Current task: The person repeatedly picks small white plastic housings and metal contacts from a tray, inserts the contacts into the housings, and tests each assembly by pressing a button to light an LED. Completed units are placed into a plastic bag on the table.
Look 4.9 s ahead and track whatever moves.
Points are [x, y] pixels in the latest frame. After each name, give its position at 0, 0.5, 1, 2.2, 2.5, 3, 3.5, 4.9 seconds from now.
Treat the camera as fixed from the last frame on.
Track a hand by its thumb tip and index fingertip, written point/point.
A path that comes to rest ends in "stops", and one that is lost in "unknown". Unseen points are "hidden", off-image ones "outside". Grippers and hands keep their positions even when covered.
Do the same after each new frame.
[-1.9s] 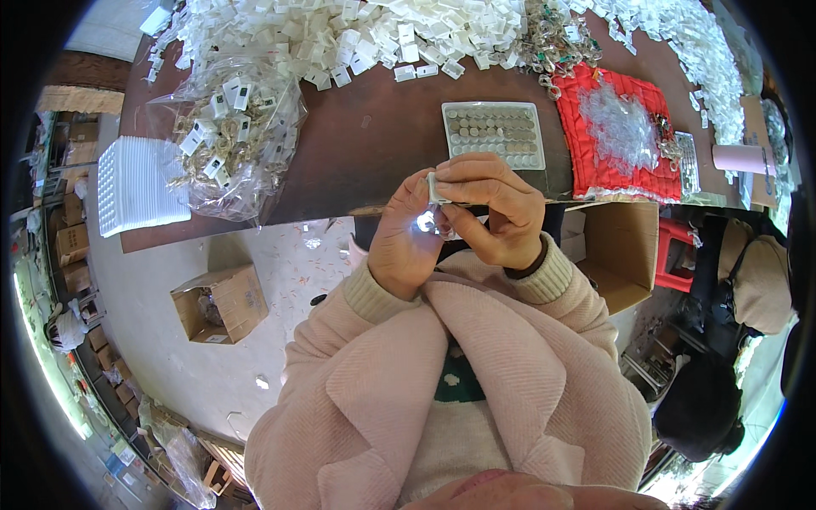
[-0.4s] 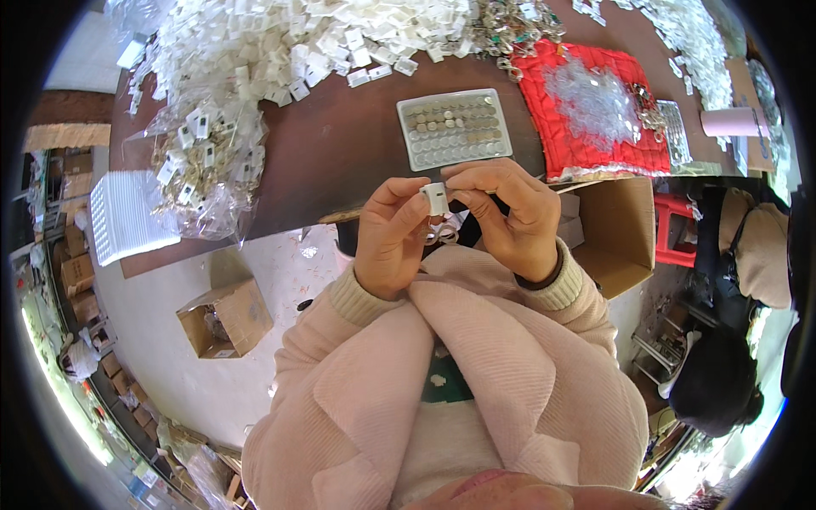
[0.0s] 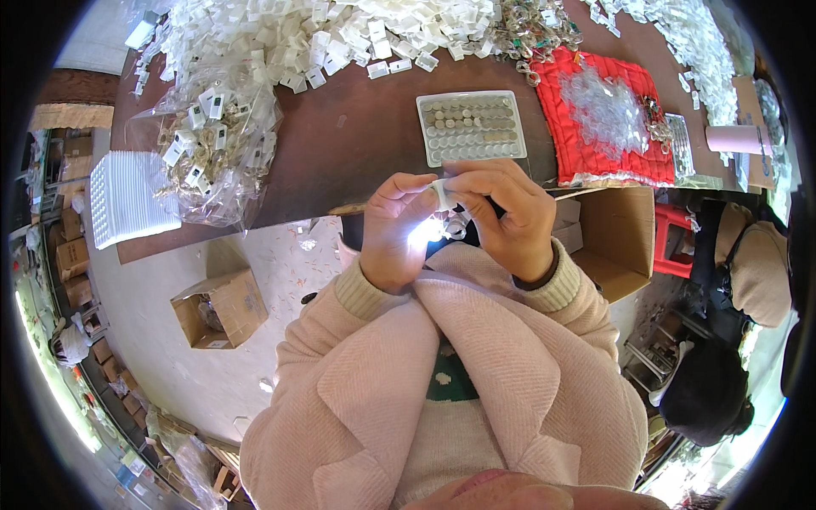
white plastic LED keychain housing: [442, 195] [445, 200] [422, 189] [413, 198] [409, 200] hidden hidden [381, 206]
white plastic LED keychain housing: hidden hidden hidden hidden hidden hidden [442, 126] [405, 168]
metal key clasp with LED circuit: hidden hidden hidden [440, 183] [441, 186] [492, 169] [487, 164] [427, 192]
left hand: [426, 197]/[428, 180] [432, 203]/[429, 188] [411, 177]/[432, 165] [434, 197]/[436, 167] [432, 199]/[436, 169] [383, 77]/[380, 66] [434, 140]/[428, 134] [415, 196]/[395, 176]
right hand: [462, 192]/[460, 180] [465, 193]/[459, 187] [525, 76]/[525, 71] [462, 198]/[452, 178] [457, 198]/[454, 178] [504, 179]/[508, 167] [494, 173]/[493, 154] [443, 196]/[442, 177]

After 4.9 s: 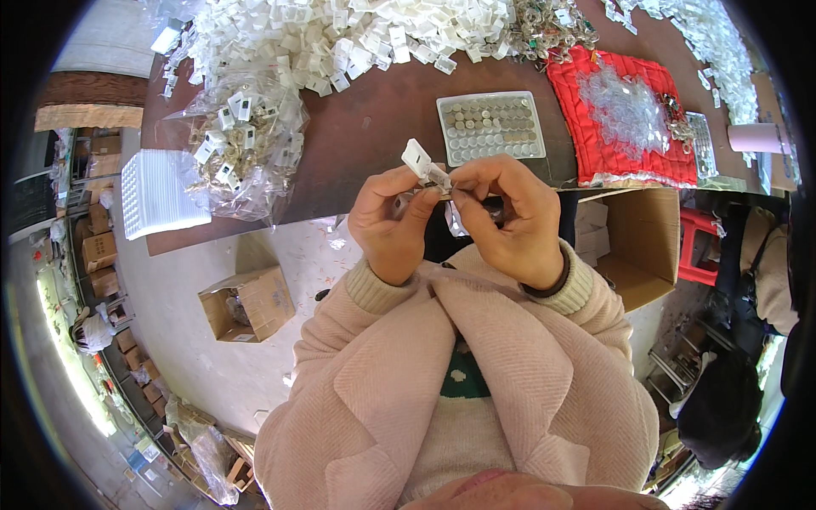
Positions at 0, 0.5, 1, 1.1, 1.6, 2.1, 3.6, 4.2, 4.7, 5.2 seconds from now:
white plastic LED keychain housing: [425, 167] [420, 167] [437, 158] [438, 157] [438, 156] [432, 161] [451, 160] [464, 162] [461, 165] [456, 166]
metal key clasp with LED circuit: [445, 190] [436, 200] [446, 198] [445, 200] [446, 195] [445, 195] hidden hidden [456, 215] [452, 220]
left hand: [434, 194]/[415, 175] [416, 195]/[403, 179] [426, 175]/[422, 163] [426, 173]/[423, 162] [432, 176]/[423, 165] [426, 182]/[421, 170] [436, 179]/[436, 165] [448, 186]/[448, 172] [447, 179]/[448, 166] [443, 184]/[443, 171]
right hand: [460, 194]/[459, 175] [446, 203]/[461, 180] [451, 207]/[472, 192] [453, 207]/[474, 194] [459, 200]/[472, 180] [455, 199]/[468, 167] [490, 167]/[487, 155] [479, 181]/[468, 171] [529, 143]/[525, 134] [477, 172]/[474, 165]

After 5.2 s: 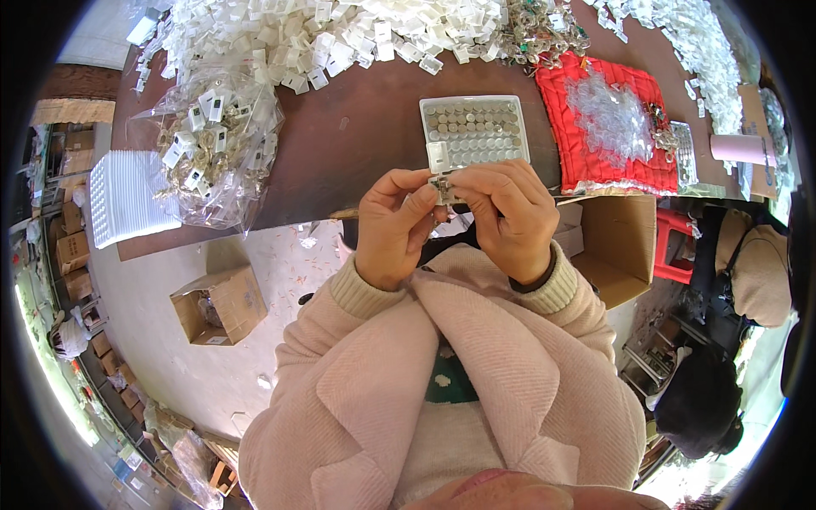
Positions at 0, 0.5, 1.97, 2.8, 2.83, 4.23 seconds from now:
white plastic LED keychain housing: [440, 173] [435, 174] [433, 191] [458, 192] [459, 192] [468, 203]
metal key clasp with LED circuit: [434, 228] [429, 233] [444, 241] [463, 239] [464, 237] [461, 233]
left hand: [426, 192]/[426, 178] [418, 188]/[423, 174] [412, 188]/[427, 181] [440, 181]/[452, 185] [444, 181]/[455, 184] [448, 200]/[450, 187]
right hand: [463, 181]/[461, 175] [455, 204]/[447, 184] [453, 201]/[446, 188] [468, 206]/[476, 193] [470, 205]/[479, 192] [490, 196]/[489, 191]

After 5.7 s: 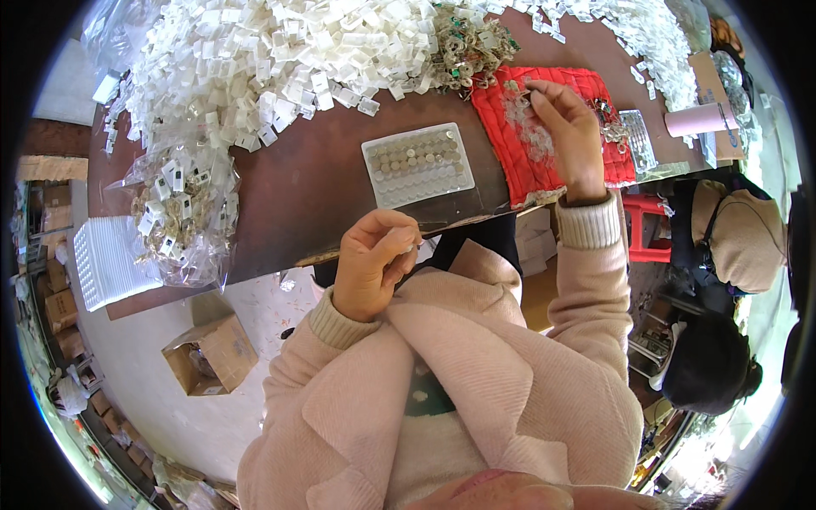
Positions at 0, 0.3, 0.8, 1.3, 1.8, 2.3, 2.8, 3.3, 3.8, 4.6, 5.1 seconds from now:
white plastic LED keychain housing: hidden [382, 241] [357, 245] [356, 245] [356, 245] [355, 244] [349, 247] [344, 258] [338, 256] [341, 244] hidden
white plastic LED keychain housing: hidden hidden hidden [366, 107] [394, 196] [372, 226] [362, 215] [364, 234] [346, 218] [356, 211] [353, 207]
metal key clasp with LED circuit: [528, 93] [429, 211] [397, 238] [446, 209] [450, 224] [422, 253] [410, 260] [410, 271] [390, 272] [371, 243] [371, 258]
left hand: [404, 233]/[406, 229] [415, 244]/[404, 213] [385, 234]/[386, 222] [359, 115]/[364, 108] [397, 205]/[396, 183] [391, 240]/[374, 200] [375, 240]/[366, 209] [381, 254]/[363, 223] [364, 245]/[338, 232] [353, 238]/[344, 226] [339, 224]/[344, 217]
right hand: [533, 95]/[529, 82] [445, 219]/[433, 194] [413, 237]/[397, 215] [458, 208]/[456, 194] [453, 205]/[448, 200] [424, 232]/[427, 220] [408, 232]/[403, 219] [400, 248]/[387, 229] [379, 248]/[368, 225] [380, 251]/[376, 221] [464, 169]/[464, 158]

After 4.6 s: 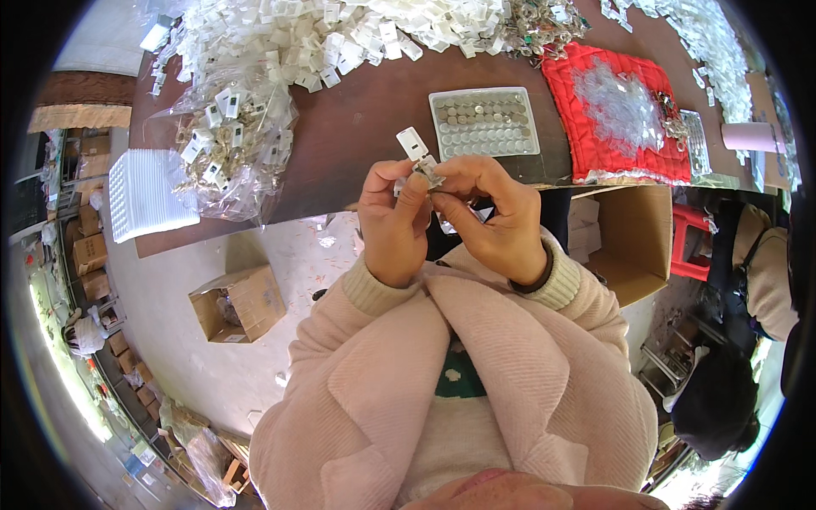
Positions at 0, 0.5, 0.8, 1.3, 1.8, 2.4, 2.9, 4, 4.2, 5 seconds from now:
white plastic LED keychain housing: [399, 189] hidden hidden hidden hidden [411, 179] [413, 181] [415, 185] hidden hidden
white plastic LED keychain housing: [420, 157] [415, 154] [425, 156] [426, 155] [434, 152] [440, 155] [438, 153] [442, 160] [435, 158] [437, 176]
metal key clasp with LED circuit: [431, 191] [427, 208] [431, 212] [429, 212] [433, 212] [442, 213] stops
left hand: [413, 183]/[404, 170] [398, 170]/[404, 163] [406, 171]/[411, 162] [408, 170]/[413, 161] [418, 169]/[422, 157] [427, 174]/[426, 159] [424, 175]/[427, 163] [428, 179]/[430, 169] [421, 176]/[426, 167] [411, 173]/[433, 168]
right hand: [439, 201]/[441, 167] [530, 135]/[530, 124] [526, 129]/[527, 113] [522, 125]/[519, 113] [518, 115]/[520, 106] [476, 168]/[469, 145] [461, 176]/[447, 155] [462, 175]/[458, 162] [454, 191]/[449, 169] [447, 195]/[442, 177]

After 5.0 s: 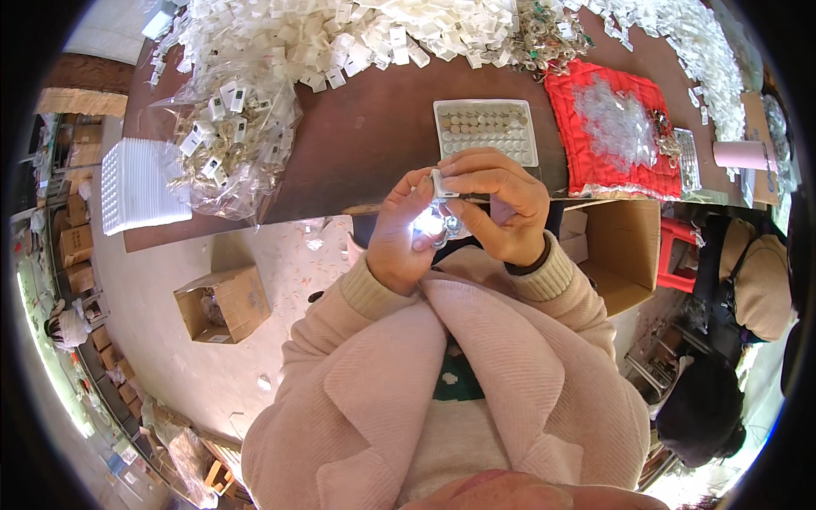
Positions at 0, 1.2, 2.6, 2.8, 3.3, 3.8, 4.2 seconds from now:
white plastic LED keychain housing: [441, 184] [326, 213] [402, 203] [415, 205] [419, 203] [421, 208] [368, 188]
metal key clasp with LED circuit: [445, 226] [352, 243] [400, 235] [415, 233] [412, 233] [407, 240] [363, 226]
thin dark metal tool: hidden hidden [455, 192] [469, 189] [469, 197] [469, 201] [425, 194]
left hand: [416, 179]/[437, 175] [311, 222]/[315, 212] [385, 206]/[382, 192] [404, 206]/[400, 191] [403, 203]/[401, 189] [411, 211]/[404, 196] [358, 197]/[347, 177]
right hand: [450, 203]/[448, 185] [374, 118]/[382, 106] [420, 193]/[417, 178] [432, 195]/[433, 182] [445, 197]/[442, 192] [444, 200]/[437, 196] [431, 193]/[425, 178]

